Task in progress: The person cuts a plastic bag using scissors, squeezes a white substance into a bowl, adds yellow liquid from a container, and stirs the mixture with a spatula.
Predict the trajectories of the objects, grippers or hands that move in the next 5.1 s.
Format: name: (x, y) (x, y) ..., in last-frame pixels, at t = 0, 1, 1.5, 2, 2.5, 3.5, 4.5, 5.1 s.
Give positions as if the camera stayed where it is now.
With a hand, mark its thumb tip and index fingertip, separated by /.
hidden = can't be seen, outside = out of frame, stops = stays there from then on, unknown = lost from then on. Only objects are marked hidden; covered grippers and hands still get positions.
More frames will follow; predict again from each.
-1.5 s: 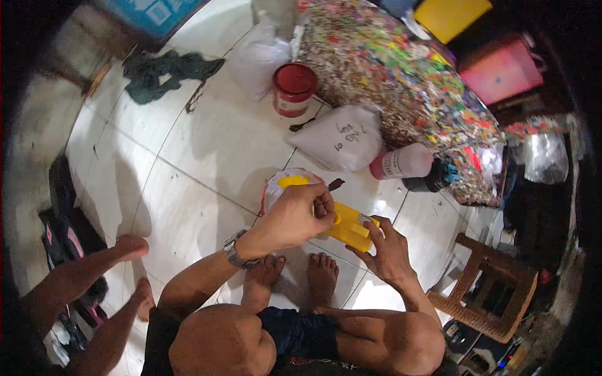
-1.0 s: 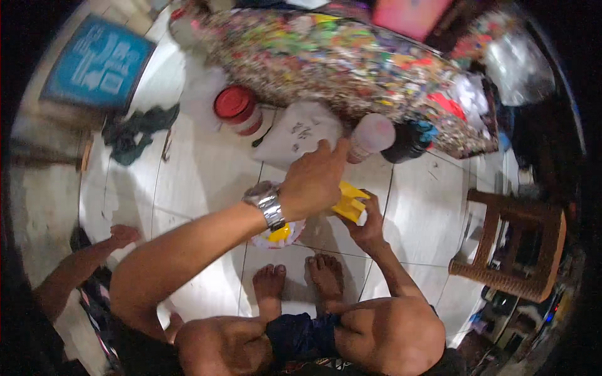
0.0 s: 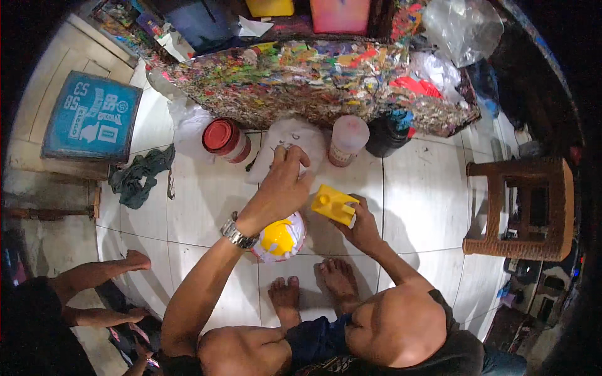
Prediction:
yellow plastic jerrycan: (335, 205) (341, 210) (335, 199) (343, 178) stops
small blue rag: (402, 119) (402, 119) (402, 119) (402, 119) (402, 119) (403, 116) (310, 182) (386, 190)
left hand: (306, 180)/(306, 167) (322, 209)/(322, 192) (308, 209)/(322, 165) (221, 232)/(252, 200) (210, 69)/(173, 77) (274, 200)/(264, 174) (305, 269)/(307, 256) (234, 217)/(237, 215)
right hand: (333, 222)/(344, 202) (333, 224)/(344, 203) (333, 212)/(344, 192) (343, 223)/(344, 207) (315, 218)/(315, 206) (402, 116)/(405, 107) (270, 200)/(274, 192) (303, 209)/(296, 201)

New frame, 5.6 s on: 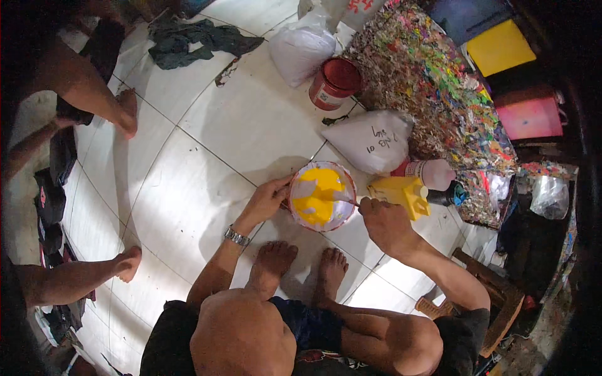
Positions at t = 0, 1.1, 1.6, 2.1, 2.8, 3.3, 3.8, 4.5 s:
stirring spatula: (342, 197) (330, 200) (345, 171) (354, 200) (319, 224) (345, 201) (334, 195) (337, 208)
left hand: (289, 189)/(295, 176) (295, 175)/(302, 161) (301, 169)/(312, 159) (296, 178)/(301, 164) (294, 181)/(299, 169) (292, 184)/(298, 171) (296, 181)/(301, 167) (296, 178)/(301, 166)
right hand: (364, 216)/(366, 209) (345, 213)/(341, 203) (356, 178)/(353, 169) (366, 213)/(368, 209) (331, 229)/(325, 238) (354, 209)/(357, 210) (337, 206)/(342, 206) (341, 212)/(346, 214)

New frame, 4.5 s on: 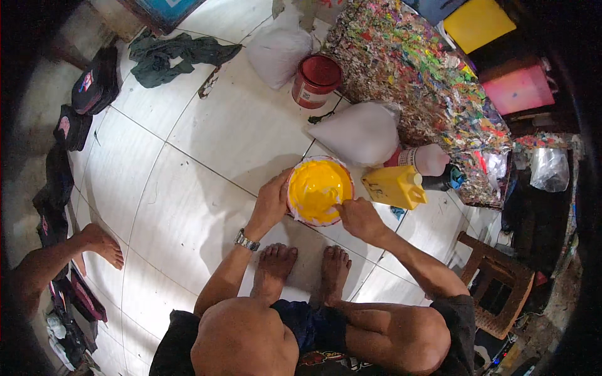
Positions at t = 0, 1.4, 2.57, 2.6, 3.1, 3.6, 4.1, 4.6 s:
maroon mixing bowl: (320, 191) (304, 195) (313, 187) (305, 186) (311, 190) (313, 192) (295, 184) (286, 181)
stirring spatula: (334, 206) (321, 177) (360, 203) stops
green bowl with spoon: hidden hidden hidden hidden hidden hidden (494, 226) (430, 226)
left hand: (289, 180)/(293, 168) (293, 170)/(302, 159) (297, 157)/(298, 155) (295, 157)/(295, 155) (289, 167)/(291, 162) (290, 170)/(294, 164) (270, 166)/(272, 157) (276, 169)/(276, 159)
right hand: (339, 209)/(345, 211) (333, 194)/(330, 184) unknown

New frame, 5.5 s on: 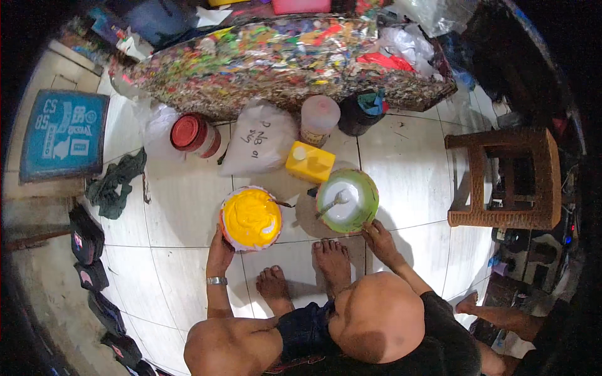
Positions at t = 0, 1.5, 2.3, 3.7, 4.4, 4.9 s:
maroon mixing bowl: (250, 218) (221, 221) (243, 196) (251, 202) (257, 206) (261, 205)
green bowl with spoon: (347, 200) (278, 228) stops
left hand: (217, 223)/(229, 210) (191, 235)/(195, 215) (209, 207)/(212, 187) (228, 205)/(221, 181) (246, 217)/(233, 187) (255, 218)/(240, 186)
right hand: (364, 234)/(364, 222) (234, 201)/(234, 192) (287, 204)/(288, 206) (301, 202)/(290, 194) (305, 210)/(296, 198) (300, 219)/(284, 207)

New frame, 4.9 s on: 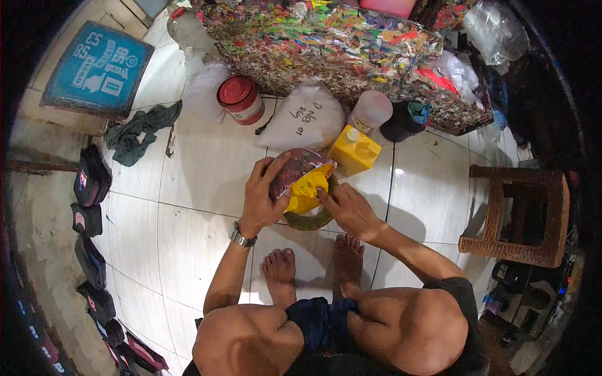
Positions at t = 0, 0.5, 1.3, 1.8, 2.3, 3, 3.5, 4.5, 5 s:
maroon mixing bowl: (302, 179) (302, 179) (293, 169) (293, 165) (290, 165) (286, 163) (291, 163) (302, 166) (298, 164)
stirring spatula: (321, 185) (333, 179) (327, 182) (327, 171) (317, 194) (305, 193) (296, 190) (334, 160) (328, 184)
left hand: (291, 191)/(286, 154) (291, 196)/(287, 157) (272, 185)/(263, 151) (277, 189)/(263, 153) (266, 166)/(260, 138) (260, 181)/(245, 145) (271, 188)/(253, 158) (308, 151)/(304, 129) (289, 168)/(285, 135)
right hand: (332, 205)/(320, 189) (345, 198)/(341, 184) (333, 195)/(331, 180) (341, 193)/(339, 177) (330, 211)/(325, 198) (313, 207)/(312, 203) (304, 198)/(298, 209) (357, 186)/(351, 166) (338, 203)/(337, 195)

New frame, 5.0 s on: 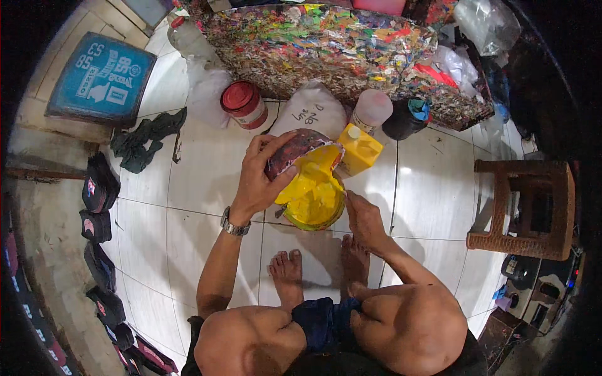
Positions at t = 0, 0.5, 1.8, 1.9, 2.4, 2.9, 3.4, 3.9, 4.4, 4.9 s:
maroon mixing bowl: (304, 164) (301, 160) (284, 162) (280, 160) (277, 162) (270, 160) (283, 173) (284, 176) (291, 164) (287, 167)
stirring spatula: (336, 183) (328, 198) (332, 194) (333, 198) (356, 217) (345, 211) (353, 187) (325, 168) (302, 205) (308, 168)
left hand: (296, 169)/(290, 136) (288, 179)/(275, 140) (263, 186)/(245, 155) (255, 181)/(240, 153) (235, 168)/(239, 150) (226, 169)/(231, 151) (244, 150)/(259, 140) (252, 150)/(266, 139) (264, 156)/(258, 138) (244, 158)/(254, 141)
right hand: (346, 202)/(345, 195) (339, 220)/(338, 205) (343, 215)/(344, 206) (346, 217)/(348, 207) (384, 232)/(377, 218) (359, 220)/(358, 229) (389, 209)/(387, 195) (354, 171)/(338, 160) (312, 208)/(306, 213) (328, 183)/(323, 172)

